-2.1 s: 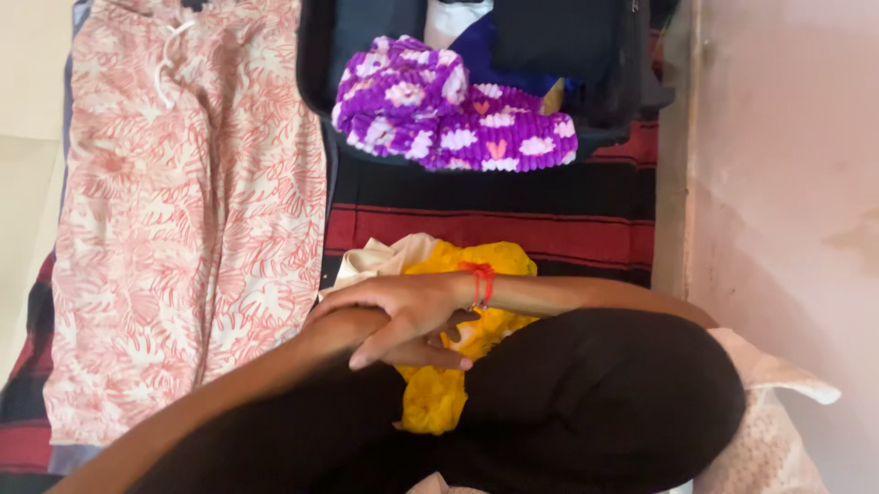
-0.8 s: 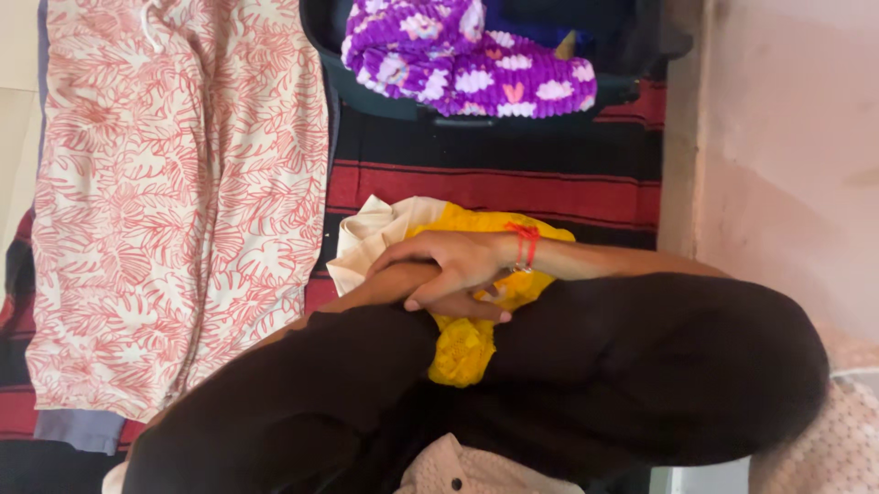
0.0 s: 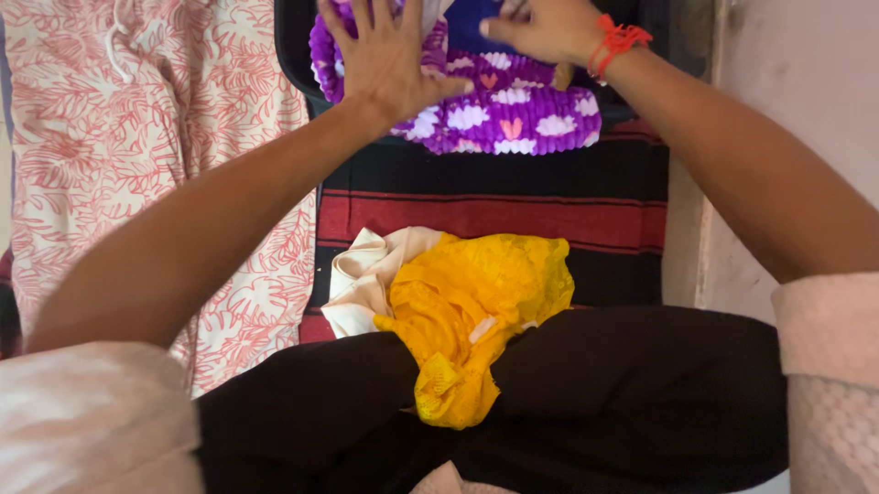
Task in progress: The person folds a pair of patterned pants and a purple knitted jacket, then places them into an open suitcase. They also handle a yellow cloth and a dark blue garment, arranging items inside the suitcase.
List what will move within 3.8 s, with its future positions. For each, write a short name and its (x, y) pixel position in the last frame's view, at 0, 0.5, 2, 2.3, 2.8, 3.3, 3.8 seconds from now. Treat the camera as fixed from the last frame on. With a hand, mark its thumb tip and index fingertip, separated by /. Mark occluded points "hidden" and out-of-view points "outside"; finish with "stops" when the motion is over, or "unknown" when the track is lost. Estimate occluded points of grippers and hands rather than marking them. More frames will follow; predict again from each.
purple patterned hooded jacket: (460, 103) (450, 97) (429, 105) (422, 103) (426, 102) (433, 113) (436, 118)
left hand: (463, 83)/outside (369, 7)/(353, 3) (355, 123)/(326, 27) (386, 133)/(378, 88) (430, 123)/(414, 76) (419, 129)/(426, 111) (404, 195)/(426, 182)
right hand: (493, 33)/(512, 9) (514, 94)/(559, 61) (454, 166)/(437, 107) (463, 153)/(445, 119) (471, 159)/(452, 84) (495, 135)/(475, 84) (487, 134)/(473, 100)

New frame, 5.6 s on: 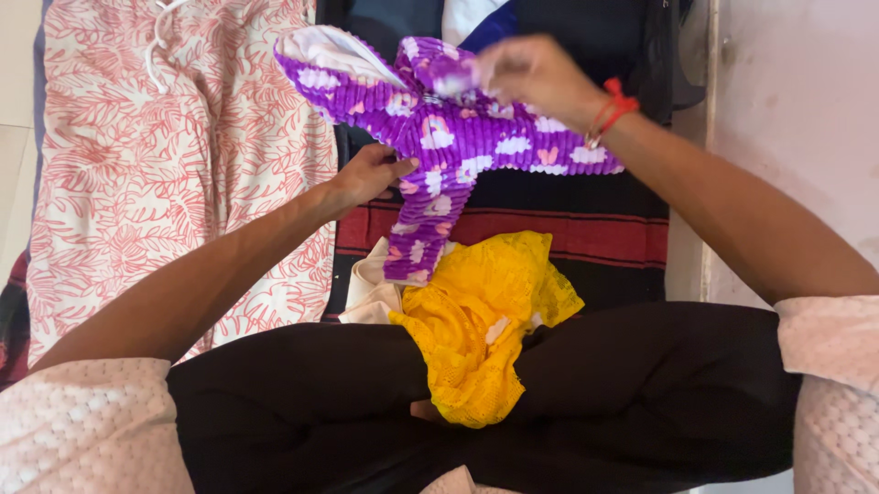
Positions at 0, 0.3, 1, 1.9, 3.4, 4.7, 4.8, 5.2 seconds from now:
purple patterned hooded jacket: (446, 133) (448, 131) (446, 129) (435, 146) (440, 119) (451, 112) stops
left hand: (416, 162)/(415, 163) (415, 164)/(415, 167) (389, 138)/(395, 132) (362, 110)/(376, 95) (360, 27)/outside (298, 72)/(236, 45) (304, 101)/(264, 84) (395, 146)/(386, 140)

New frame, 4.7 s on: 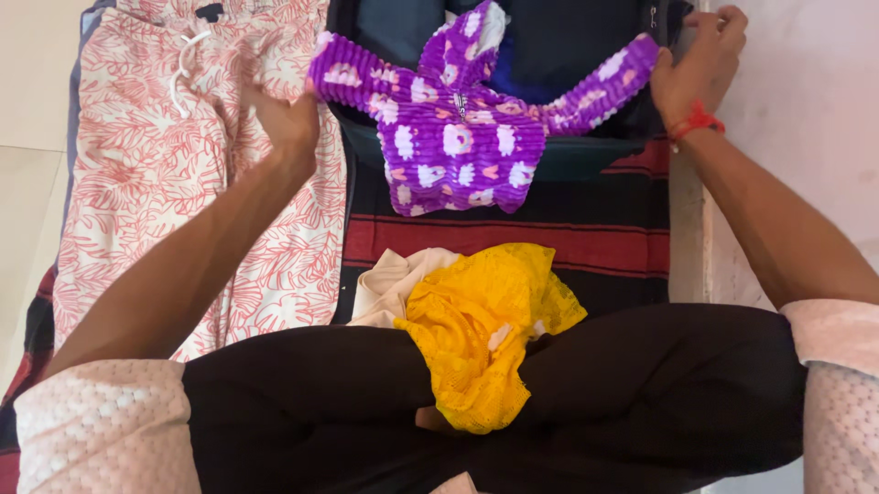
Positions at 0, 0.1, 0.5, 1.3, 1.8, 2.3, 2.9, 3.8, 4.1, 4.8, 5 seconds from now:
left hand: (313, 99)/(256, 75) (318, 125)/(281, 110) (403, 168)/(395, 162) (448, 77)/(425, 73) (442, 73)/(436, 76) (442, 63)/(437, 69) (441, 63)/(433, 68) (448, 77)/(450, 92) (451, 81)/(449, 104) (454, 83)/(457, 94) (454, 83)/(457, 94)
right hand: (669, 54)/(688, 26) (656, 54)/(663, 34) (519, 139)/(523, 119) (510, 133)/(532, 141) (512, 124)/(534, 133) (474, 82)/(462, 58) (465, 79)/(468, 72) (458, 78)/(462, 71) (455, 87)/(461, 79) (456, 91)/(460, 86) (456, 93)/(458, 88)

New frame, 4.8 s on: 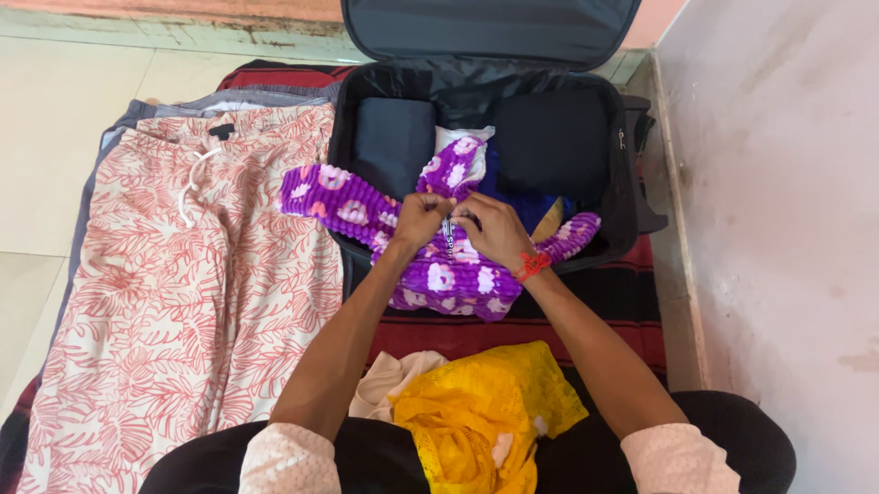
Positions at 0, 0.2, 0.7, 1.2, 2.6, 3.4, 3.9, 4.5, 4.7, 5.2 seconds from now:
left hand: (453, 202)/(456, 210) (452, 201)/(455, 210) (455, 199)/(456, 209) (457, 199)/(456, 207) (460, 200)/(453, 207) (463, 203)/(456, 210) (462, 202)/(455, 209) (456, 196)/(447, 193) (462, 198)/(449, 186) (442, 285)/(456, 273)
right hand: (455, 220)/(459, 216) (456, 221)/(458, 217) (456, 225)/(456, 221) (460, 222)/(459, 219) (458, 258)/(456, 256) (460, 256)/(458, 258) (459, 259)/(456, 254) (456, 266)/(455, 260) (457, 258)/(456, 254) (465, 241)/(471, 236)

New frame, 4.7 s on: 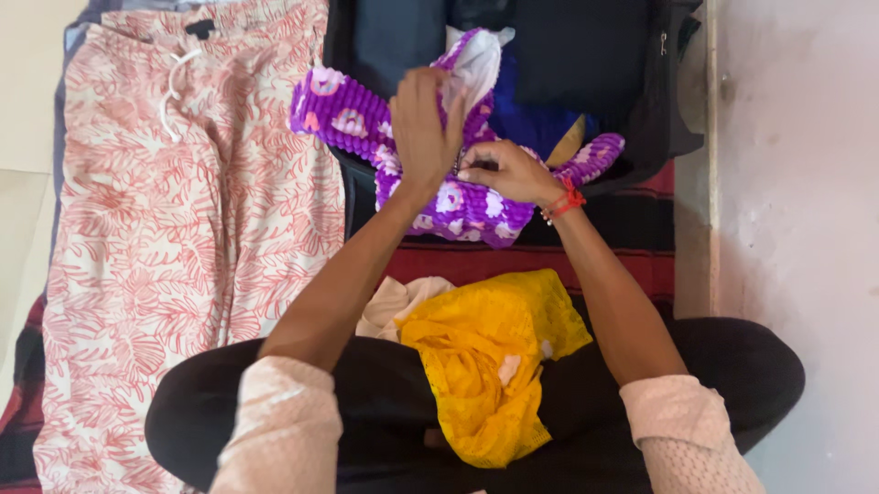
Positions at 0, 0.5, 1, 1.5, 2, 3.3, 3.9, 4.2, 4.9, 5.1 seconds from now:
purple patterned hooded jacket: (457, 185) (462, 171) (467, 169) (464, 170) (463, 169) (460, 167) (461, 154) (463, 157) (452, 161) (450, 163)
left hand: (467, 101)/(452, 87) (447, 206)/(462, 192) (472, 169)/(464, 165) (473, 134)/(470, 128) (479, 119)/(473, 117) (414, 84)/(407, 65) (368, 74)/(370, 80) (399, 70)/(387, 68) (420, 76)/(403, 58) (388, 115)/(366, 85)
right hand: (463, 176)/(461, 171) (471, 156)/(478, 149) (481, 129)/(491, 133) (479, 138)/(486, 126) (478, 154)/(488, 142) (493, 129)/(507, 133) (545, 98)/(559, 93) (529, 101)/(539, 97) (519, 115)/(528, 96) (520, 117)/(528, 99)

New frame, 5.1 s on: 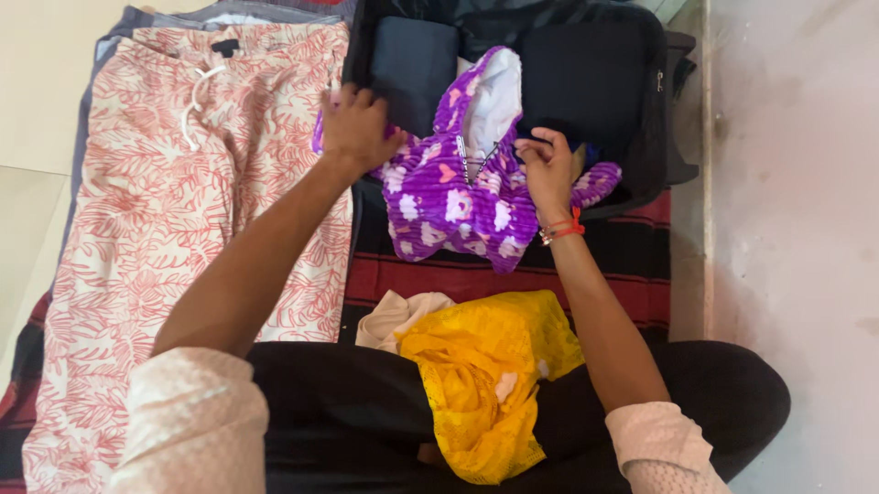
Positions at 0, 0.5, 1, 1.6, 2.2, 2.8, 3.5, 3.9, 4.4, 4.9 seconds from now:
purple patterned hooded jacket: (457, 185) (454, 186) (399, 179) (379, 204) (378, 234) (363, 237) (140, 344) (180, 184) (189, 163) (150, 182)
left hand: (403, 138)/(384, 110) (375, 150)/(369, 135) (278, 127)/(278, 120) (296, 215)/(300, 209) (287, 240)/(287, 226) (267, 245)/(272, 233) outside/(16, 270) (29, 136)/outside (163, 220)/(131, 235) (91, 255)/(95, 256)
right hand: (525, 147)/(533, 131) (533, 161)/(549, 136) (466, 180)/(465, 164) (430, 240)/(428, 223) (421, 261)/(423, 239) (423, 259)/(416, 233) (285, 303)/(234, 274) (258, 187)/(243, 122) (322, 242)/(321, 212) (284, 222)/(279, 184)

